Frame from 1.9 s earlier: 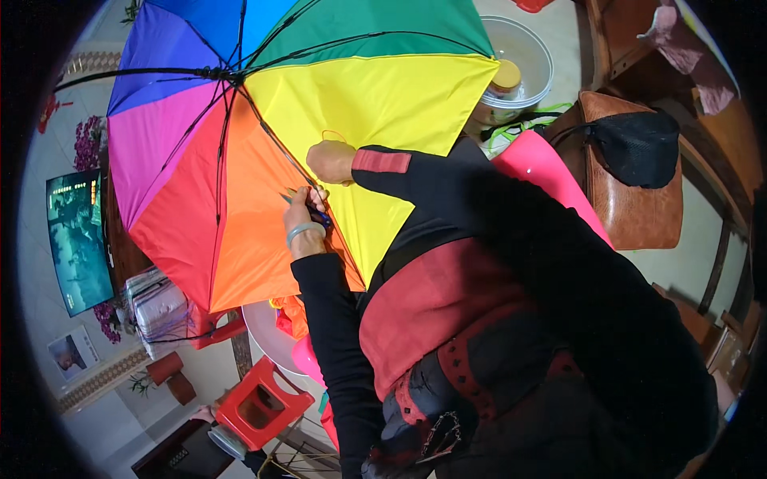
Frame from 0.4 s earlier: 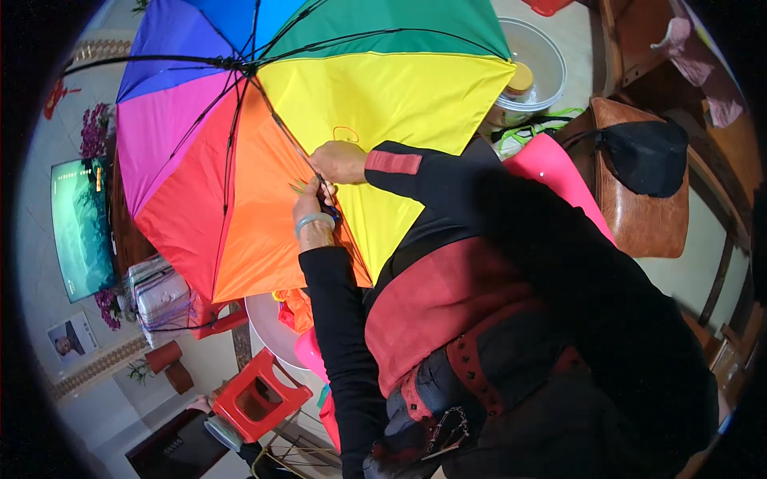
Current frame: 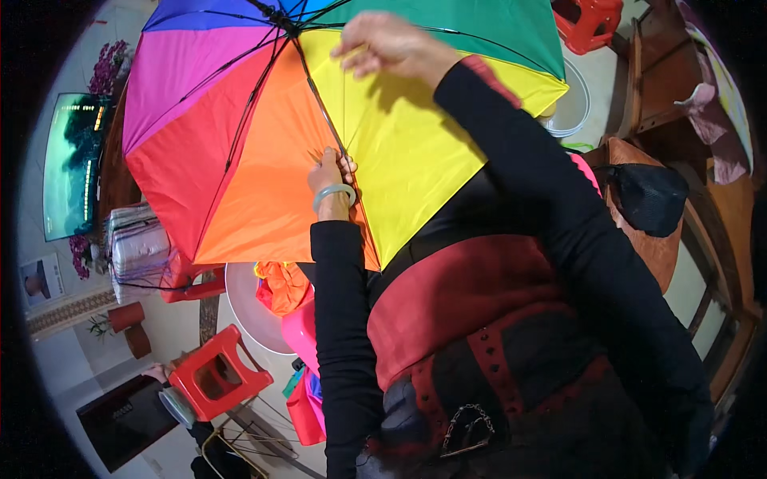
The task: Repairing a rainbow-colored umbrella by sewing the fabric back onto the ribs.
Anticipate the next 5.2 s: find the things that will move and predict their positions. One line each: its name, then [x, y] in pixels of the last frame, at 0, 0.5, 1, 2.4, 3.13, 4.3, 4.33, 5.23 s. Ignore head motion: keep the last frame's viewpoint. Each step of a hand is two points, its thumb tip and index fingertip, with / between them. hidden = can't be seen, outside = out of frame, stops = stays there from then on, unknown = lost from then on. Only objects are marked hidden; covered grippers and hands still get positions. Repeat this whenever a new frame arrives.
sewing needle with thread: [337, 53] [354, 79] [342, 110] [329, 81] [347, 139] [339, 151] [339, 150] [344, 144]
left hand: [330, 148]/[337, 155] [350, 145]/[351, 155] [345, 141]/[352, 153] [353, 151]/[355, 158] [333, 156]/[340, 159] [335, 155]/[341, 160] [335, 155]/[341, 159] [323, 162]/[333, 163]
right hand: [345, 50]/[347, 55] [357, 72]/[363, 78] [346, 114]/[349, 110] [341, 66]/[348, 71] [352, 134]/[357, 140] [346, 151]/[351, 149] [344, 151]/[350, 148] [356, 146]/[357, 146]

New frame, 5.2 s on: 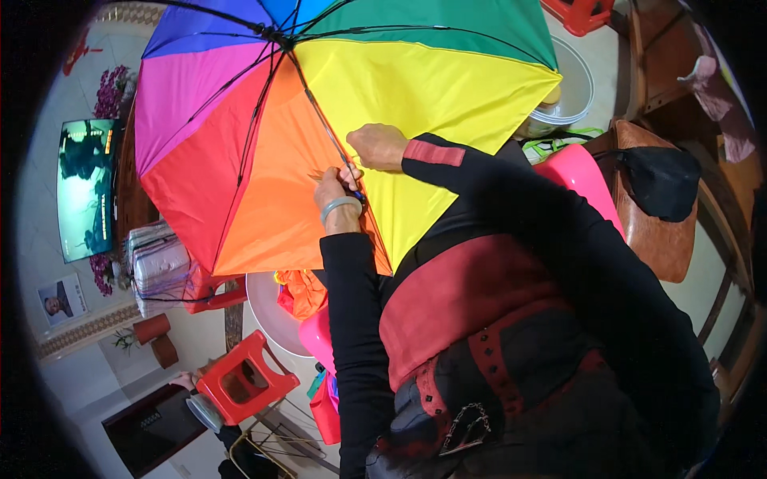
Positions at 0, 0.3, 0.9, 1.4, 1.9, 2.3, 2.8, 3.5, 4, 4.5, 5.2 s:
blue-handled thread snips: [328, 181] [329, 174] [327, 180] [329, 174] [334, 168] [336, 171] [336, 167] [343, 153] [322, 167] [314, 171] [341, 150]
sewing needle with thread: [351, 148] [350, 151] [346, 151] [343, 154] [353, 142] [357, 153] [357, 87] [359, 84] [343, 134] [337, 152] [363, 83]
left hand: [332, 168]/[342, 168] [336, 163]/[345, 166] [331, 166]/[340, 169] [338, 161]/[346, 165] [345, 155]/[353, 160] [346, 156]/[352, 163] [349, 153]/[352, 159] [354, 154]/[350, 152] [338, 150]/[340, 151] [324, 154]/[331, 156] [348, 155]/[338, 162]
right hand: [363, 150]/[364, 149] [362, 155]/[364, 151] [360, 158]/[361, 152] [352, 155]/[355, 154] [358, 139]/[364, 138] [361, 146]/[364, 155] [368, 84]/[376, 90] [369, 78]/[378, 83] [359, 131]/[354, 129] [351, 155]/[348, 153] [365, 75]/[368, 71]

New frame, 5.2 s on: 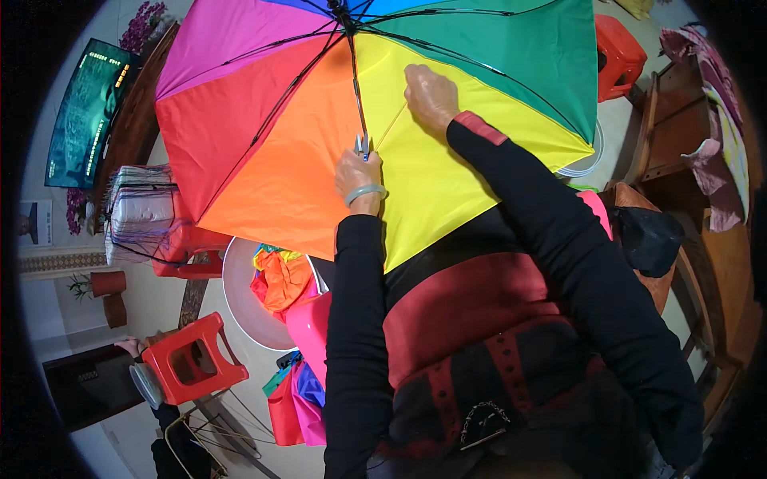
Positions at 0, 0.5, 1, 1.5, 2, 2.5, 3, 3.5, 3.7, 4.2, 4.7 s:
blue-handled thread snips: [362, 148] [366, 154] [321, 161] [329, 157] [347, 158] [353, 154] [346, 157] [364, 161] [363, 159] [353, 155] hidden
sewing needle with thread: [405, 91] [393, 47] [361, 146] [358, 137] [378, 74] [421, 47] [366, 128] [372, 139] [370, 138] [362, 120] hidden
left hand: [367, 155]/[356, 159] [375, 153]/[368, 149] [331, 143]/[342, 147] [343, 143]/[348, 152] [360, 143]/[361, 150] [370, 147]/[366, 147] [362, 155]/[355, 155] [363, 173]/[354, 165] [357, 170]/[353, 165] [358, 161]/[351, 164] [275, 167]/[265, 166]
right hand: [410, 84]/[413, 81] [398, 34]/[400, 38] [376, 154]/[376, 153] [361, 139]/[362, 143] [379, 67]/[381, 75] [427, 37]/[425, 48] [378, 140]/[381, 136] [375, 144]/[382, 142] [371, 145]/[379, 141] [367, 137]/[372, 130] outside

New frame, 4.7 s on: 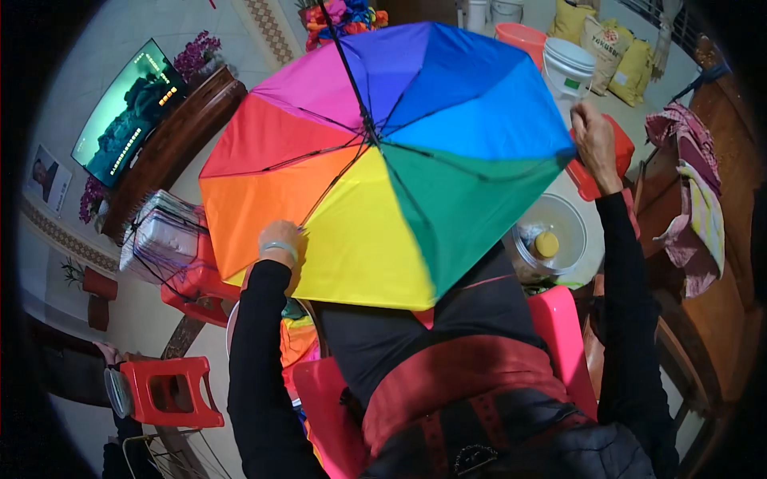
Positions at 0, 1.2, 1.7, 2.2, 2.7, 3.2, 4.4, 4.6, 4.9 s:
blue-handled thread snips: hidden [383, 225] [382, 230] [372, 251] [363, 252] [360, 253] [356, 254] [353, 256] [348, 260]
sewing needle with thread: hidden hidden hidden [395, 204] [387, 223] [394, 195] [375, 244] [376, 241] [388, 234]
left hand: [301, 241]/[292, 237] [384, 232]/[376, 237] [385, 240]/[377, 242] [385, 249]/[386, 257] [376, 250]/[381, 259] [373, 251]/[379, 258] [371, 248]/[376, 256] [369, 250]/[375, 257] [359, 252]/[367, 257]
right hand: [577, 113]/[577, 111] [550, 161]/[551, 161] [560, 145]/[562, 142] [394, 209]/[402, 210] [394, 232]/[394, 231] [399, 201]/[399, 203] [380, 251]/[383, 246] [385, 249]/[387, 246] [394, 248]/[399, 251]

